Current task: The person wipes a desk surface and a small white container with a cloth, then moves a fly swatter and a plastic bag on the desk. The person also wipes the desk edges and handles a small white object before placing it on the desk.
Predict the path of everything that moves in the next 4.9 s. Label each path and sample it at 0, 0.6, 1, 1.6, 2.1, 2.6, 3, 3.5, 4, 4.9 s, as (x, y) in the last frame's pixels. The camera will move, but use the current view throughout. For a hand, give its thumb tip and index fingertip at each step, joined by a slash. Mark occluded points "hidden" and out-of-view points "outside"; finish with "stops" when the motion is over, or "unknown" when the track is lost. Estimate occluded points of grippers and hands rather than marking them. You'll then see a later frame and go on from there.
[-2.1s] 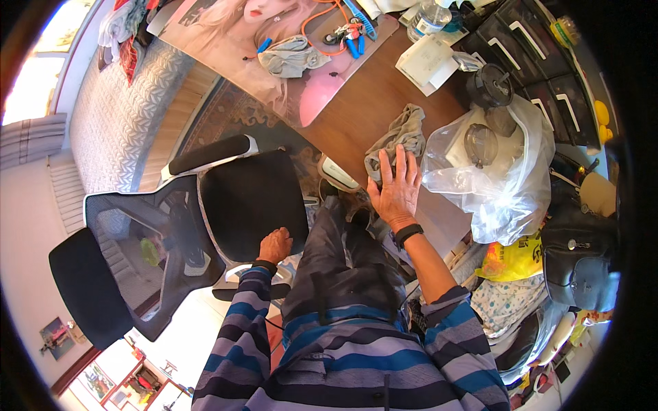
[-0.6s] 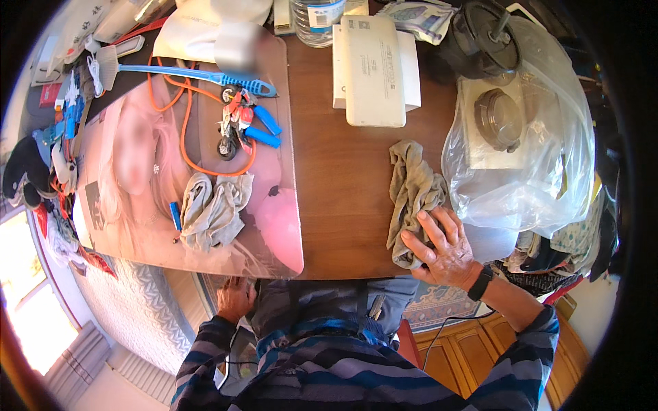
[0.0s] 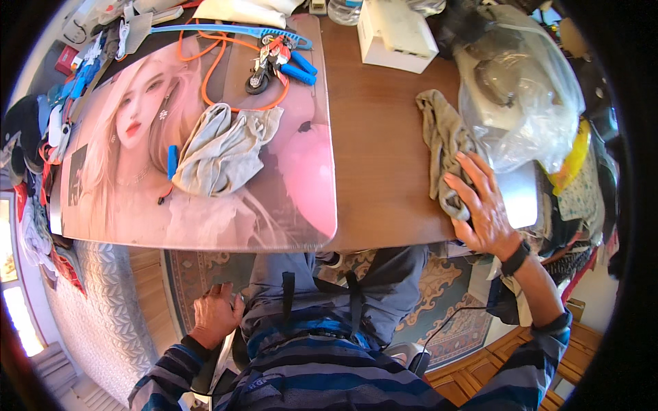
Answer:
gray-brown cleaning cloth: (448, 147) (448, 147) (448, 147) (445, 137) (400, 162) (250, 174) (274, 137) (340, 95) (411, 143) (383, 159)
pink printed desk mat: (200, 149) (200, 149) (200, 149) (157, 145) (142, 139) (160, 114) (157, 113) (150, 121) (153, 129) (163, 128)
left hand: (239, 299)/(229, 287) (241, 252)/(231, 231) (255, 235)/(248, 215) (225, 194)/(219, 187) (174, 144)/(169, 150) (171, 136)/(167, 144) (158, 136)/(153, 148) (156, 144)/(154, 156) (170, 146)/(170, 143) (193, 172)/(188, 179)
right hand: (459, 218)/(449, 176) (455, 201)/(452, 163) (452, 193)/(452, 160) (449, 185)/(452, 153) (384, 215)/(395, 178) (210, 251)/(220, 201) (265, 193)/(280, 144) (344, 144)/(355, 106) (393, 207)/(411, 171) (380, 227)/(396, 211)

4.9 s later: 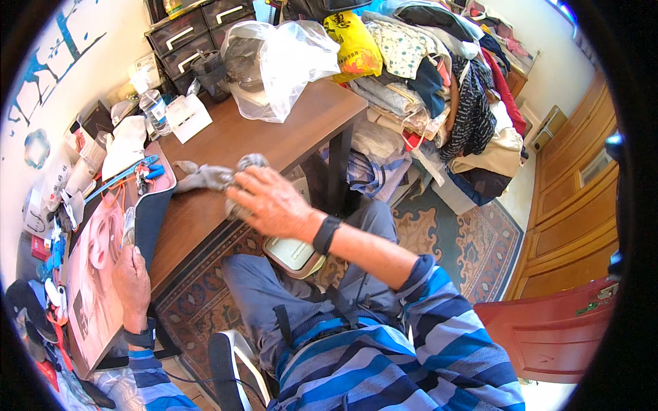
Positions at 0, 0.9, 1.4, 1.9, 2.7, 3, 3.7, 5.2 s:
gray-brown cleaning cloth: (226, 180) (289, 125) (289, 124) (246, 151) (252, 161) stops
pink printed desk mat: (115, 247) (123, 253) (131, 241) stops
left hand: (133, 250)/(134, 257) (153, 261)/(151, 256) (155, 261)/(153, 259) (153, 265)/(149, 263) (155, 268)/(151, 261) (156, 267)/(152, 261) (152, 271)/(147, 259) (157, 269)/(154, 262)
right hand: (242, 211)/(233, 192) (320, 145)/(309, 127) (313, 151)/(307, 135) (237, 192)/(241, 153) (337, 148)/(350, 130) (328, 146)/(348, 132) (325, 140)/(333, 123) (323, 128)/(310, 131)

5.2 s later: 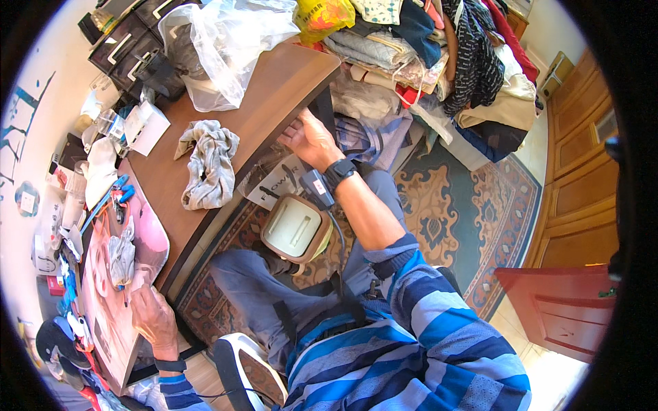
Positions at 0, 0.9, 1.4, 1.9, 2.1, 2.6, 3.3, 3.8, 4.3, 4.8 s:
gray-brown cleaning cloth: (209, 162) (209, 162) (209, 162) (198, 174) (218, 180) (328, 206) (332, 216) (336, 229) (338, 250) (346, 245)
small white bin with brown rim: (295, 228) (295, 228) (295, 228) (295, 228) (295, 228) (304, 234) (303, 240) (292, 234) (273, 239) (275, 239)
left hand: (151, 291)/(146, 285) (158, 293)/(148, 283) (260, 274)/(252, 266) (270, 244)/(263, 241) (274, 241)/(268, 238) (275, 241)/(274, 247) (274, 246)/(276, 256) (261, 251)/(269, 265) (227, 247)/(240, 257) (234, 259)/(238, 254)
right hand: (296, 100)/(283, 106) (299, 148)/(303, 140) (259, 233)/(253, 222) (201, 190)/(198, 169) (233, 206)/(229, 192) (321, 199)/(328, 198) (317, 216)/(316, 213) (323, 225)/(326, 211) (323, 234)/(315, 217) (332, 231)/(325, 212)

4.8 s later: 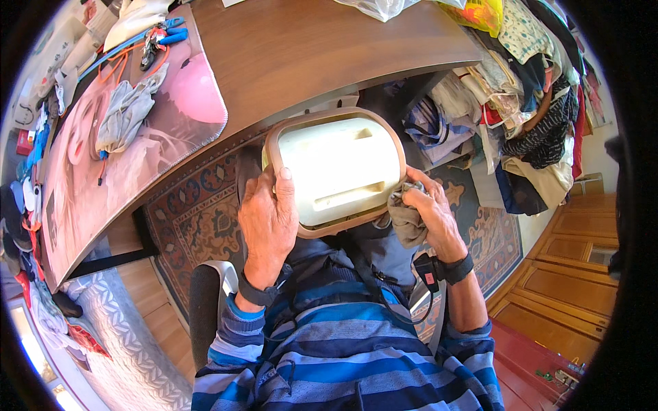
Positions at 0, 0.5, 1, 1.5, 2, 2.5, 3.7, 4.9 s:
gray-brown cleaning cloth: (406, 214) (424, 204) (325, 131) (309, 128) (369, 140) (330, 147) (374, 138) (373, 165)
left hand: (286, 172)/(279, 168) (277, 172)/(282, 170) (325, 200)/(283, 168) (315, 195)/(283, 173) (319, 200)/(291, 179) (315, 210)/(286, 186) (319, 214)/(289, 186) (319, 219)/(289, 189)
right hand: (410, 195)/(397, 171) (431, 191)/(420, 166) (318, 167)/(313, 144) (309, 168)/(306, 151) (333, 172)/(328, 154) (329, 147)/(323, 138) (394, 159)/(383, 150) (369, 168)/(364, 160)

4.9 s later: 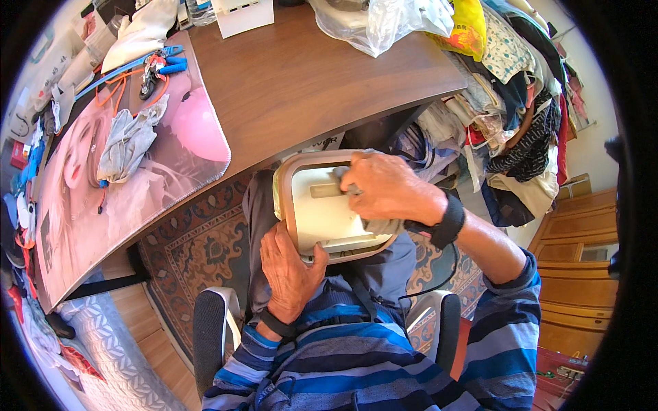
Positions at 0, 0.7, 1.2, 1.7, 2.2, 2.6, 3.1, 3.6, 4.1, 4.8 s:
gray-brown cleaning cloth: (365, 195) (391, 172) (372, 193) (305, 193) (323, 213) (322, 188) (368, 184) (398, 204) (336, 202) (376, 206)
right hand: (361, 200)/(356, 191) (409, 196)/(393, 185) (360, 183)/(354, 172) (326, 244)/(321, 233) (332, 282)/(323, 270) (299, 245)/(292, 226) (366, 177)/(359, 168) (399, 217)/(397, 199) (288, 250)/(289, 236) (370, 226)/(369, 208)

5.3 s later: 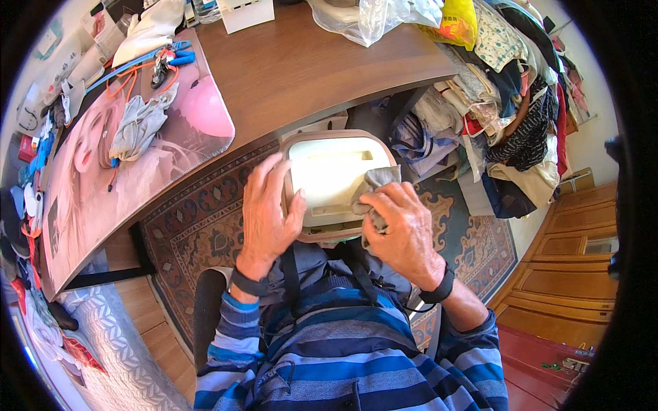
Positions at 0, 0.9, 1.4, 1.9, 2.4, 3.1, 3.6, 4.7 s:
gray-brown cleaning cloth: (375, 192) (344, 180) (336, 205) (382, 205) (329, 209) (399, 211) (345, 214) (320, 241)
left hand: (298, 195)/(286, 164) (299, 163)/(307, 167) (301, 162)/(308, 165) (303, 162)/(309, 165) (297, 162)/(306, 167) (298, 161)/(307, 168) (297, 163)/(306, 170) (302, 167)/(308, 169)
right hand: (370, 217)/(365, 200) (302, 213)/(297, 198) (324, 258)/(319, 245) (381, 237)/(376, 221) (294, 251)/(289, 239) (395, 227)/(395, 213) (331, 238)/(325, 221) (320, 246)/(320, 222)

